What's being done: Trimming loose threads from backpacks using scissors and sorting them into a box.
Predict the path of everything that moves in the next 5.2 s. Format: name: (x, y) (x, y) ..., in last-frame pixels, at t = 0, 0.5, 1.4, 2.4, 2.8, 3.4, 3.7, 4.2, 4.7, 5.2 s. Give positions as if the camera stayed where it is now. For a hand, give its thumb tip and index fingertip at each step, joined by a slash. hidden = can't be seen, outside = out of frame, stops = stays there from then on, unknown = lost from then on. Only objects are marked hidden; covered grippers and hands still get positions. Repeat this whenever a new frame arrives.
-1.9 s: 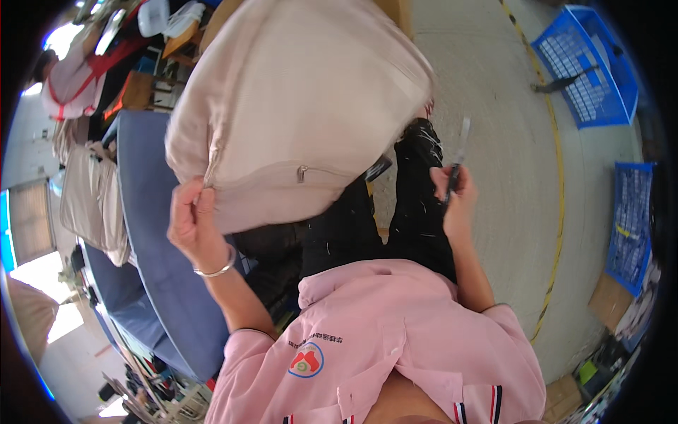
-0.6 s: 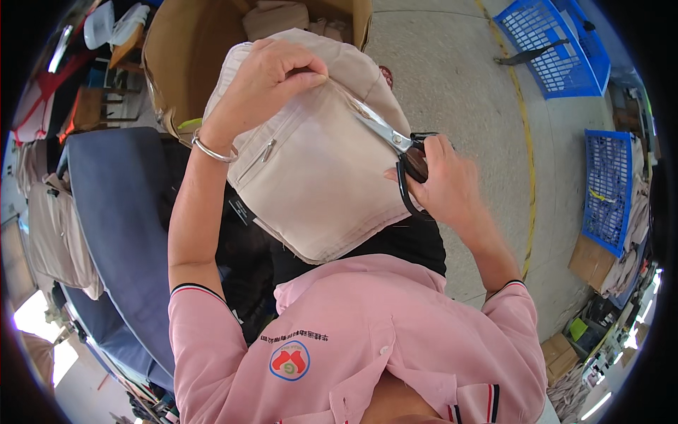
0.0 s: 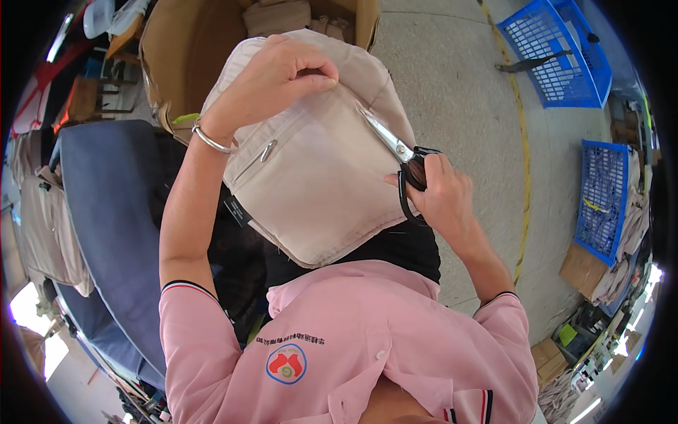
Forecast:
black-handled scissors: (406, 156) (401, 147) (432, 142) (424, 169) (417, 154) (430, 149) (434, 156) (440, 165) (433, 161) (425, 156)
beige backpack: (316, 151) (307, 153) (314, 151) (39, 223) (41, 245) (54, 232) stops
left hand: (331, 79)/(322, 77) (334, 85)/(327, 85) (369, 108)/(364, 104) unknown
right hand: (389, 181)/(425, 169) (384, 173)/(422, 160) (414, 153)/(432, 167) (411, 166)/(416, 181) (402, 169)/(422, 181) (416, 154)/(432, 170) (418, 158)/(434, 173) (422, 167)/(436, 176) (428, 170)/(439, 175) (411, 158)/(425, 168)

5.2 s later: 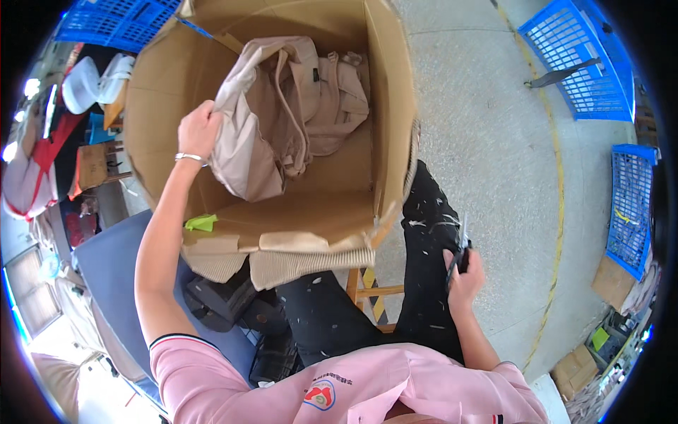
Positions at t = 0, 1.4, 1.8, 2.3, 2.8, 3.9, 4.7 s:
black-handled scissors: (463, 248) (475, 295) (465, 279) (440, 269) (436, 263) (464, 258) (562, 311)
beige backpack: (257, 122) (391, 401) (402, 387) (399, 361) (392, 360) (330, 338) outside
left hand: (222, 112)/(216, 116) (247, 296)/(217, 284) (415, 217)/(423, 212) (405, 237)/(399, 235) (397, 231)/(400, 221) (292, 292)/(291, 285) outside
right hand: (448, 253)/(462, 260) (447, 312)/(451, 302) (442, 300)/(463, 284) (425, 301)/(453, 273) (421, 288)/(446, 275) (451, 266)/(445, 265) (546, 314)/(531, 295)

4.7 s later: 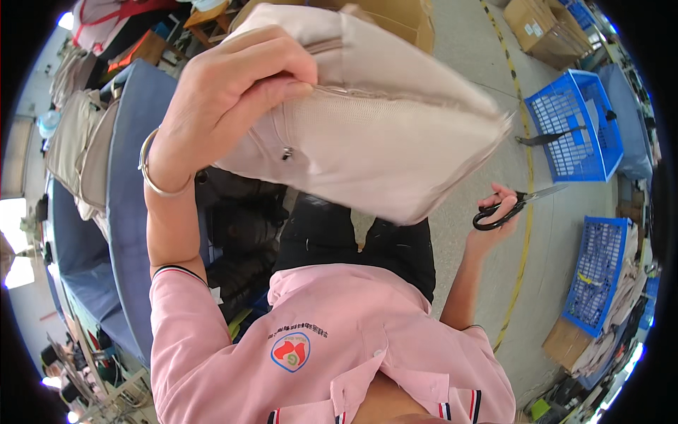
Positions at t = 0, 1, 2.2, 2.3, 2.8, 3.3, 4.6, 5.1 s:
black-handled scissors: (521, 198) (418, 123) (388, 214) (385, 218) (419, 172) (423, 157) (459, 175) (421, 197)
beige backpack: (355, 117) (356, 157) (360, 156) (359, 157) (362, 154) (361, 152) (340, 160) (86, 134)
left hand: (303, 89)/(305, 82) (390, 126)/(389, 124) (346, 167)/(350, 169) (343, 171)/(346, 172) (369, 140)/(371, 135) (365, 135)/(373, 121) (354, 129)/(358, 120) (24, 171)/(22, 174)
right hand: (508, 194)/(494, 189) (406, 145)/(416, 138) (407, 201)/(414, 200) (404, 207)/(411, 210) (417, 188)/(435, 171) (419, 180)/(443, 159) (440, 176)/(457, 164) (410, 207)/(426, 208)

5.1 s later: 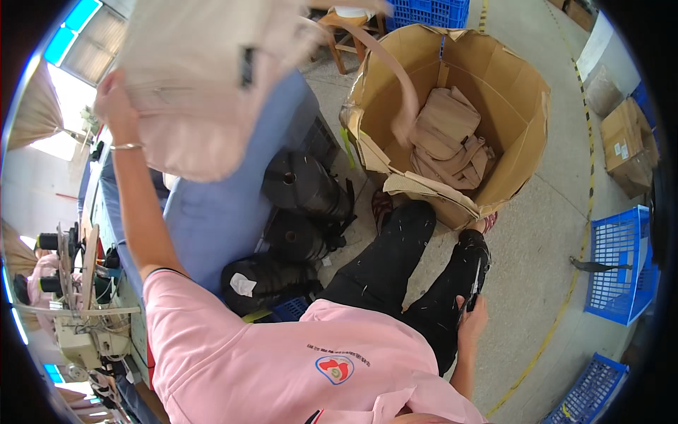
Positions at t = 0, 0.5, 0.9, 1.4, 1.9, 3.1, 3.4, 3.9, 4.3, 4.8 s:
black-handled scissors: (474, 290) (478, 286) (506, 300) (506, 291) hidden (510, 273) (499, 296) (491, 288) (500, 294) (493, 283)
beige backpack: (207, 79) (163, 85) (185, 102) stops
beige backpack: (462, 164) (462, 164) (462, 164) (462, 164) (462, 164) (449, 245) (438, 235) (449, 240) (462, 251) (463, 250)
left hand: (120, 70)/(115, 71) (184, 97)/(182, 80) (248, 57)/(237, 39) (429, 160)/(436, 153) (441, 207)/(446, 197) (361, 260)/(367, 251) (350, 258)/(353, 250) (437, 222)/(447, 218) (497, 243)/(502, 245) (501, 245)/(498, 239)
right hand: (461, 296)/(473, 302) (463, 287)/(474, 301) (493, 295)/(495, 311) (493, 284)/(498, 298) (489, 305)/(500, 313) (498, 278)/(491, 271) (482, 289)/(478, 291) (473, 283)/(481, 285) (478, 290)/(488, 288) (472, 289)/(480, 293)

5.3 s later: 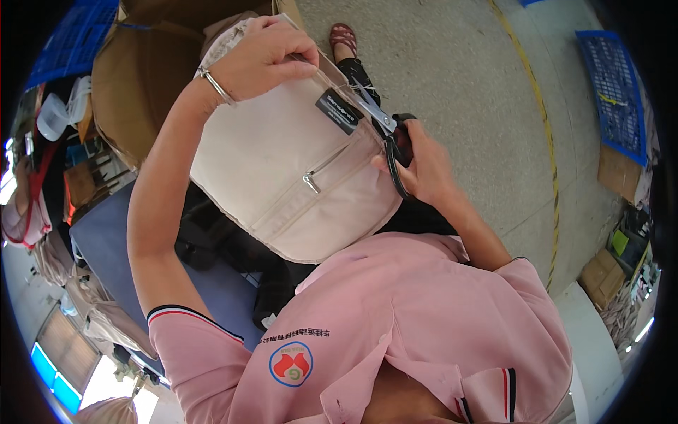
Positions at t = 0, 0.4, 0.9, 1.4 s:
black-handled scissors: (389, 127) (370, 112) (377, 118) (375, 119)
right hand: (373, 161)/(403, 136) (356, 152)/(398, 127) (360, 153)/(392, 137) (362, 154)/(397, 134)

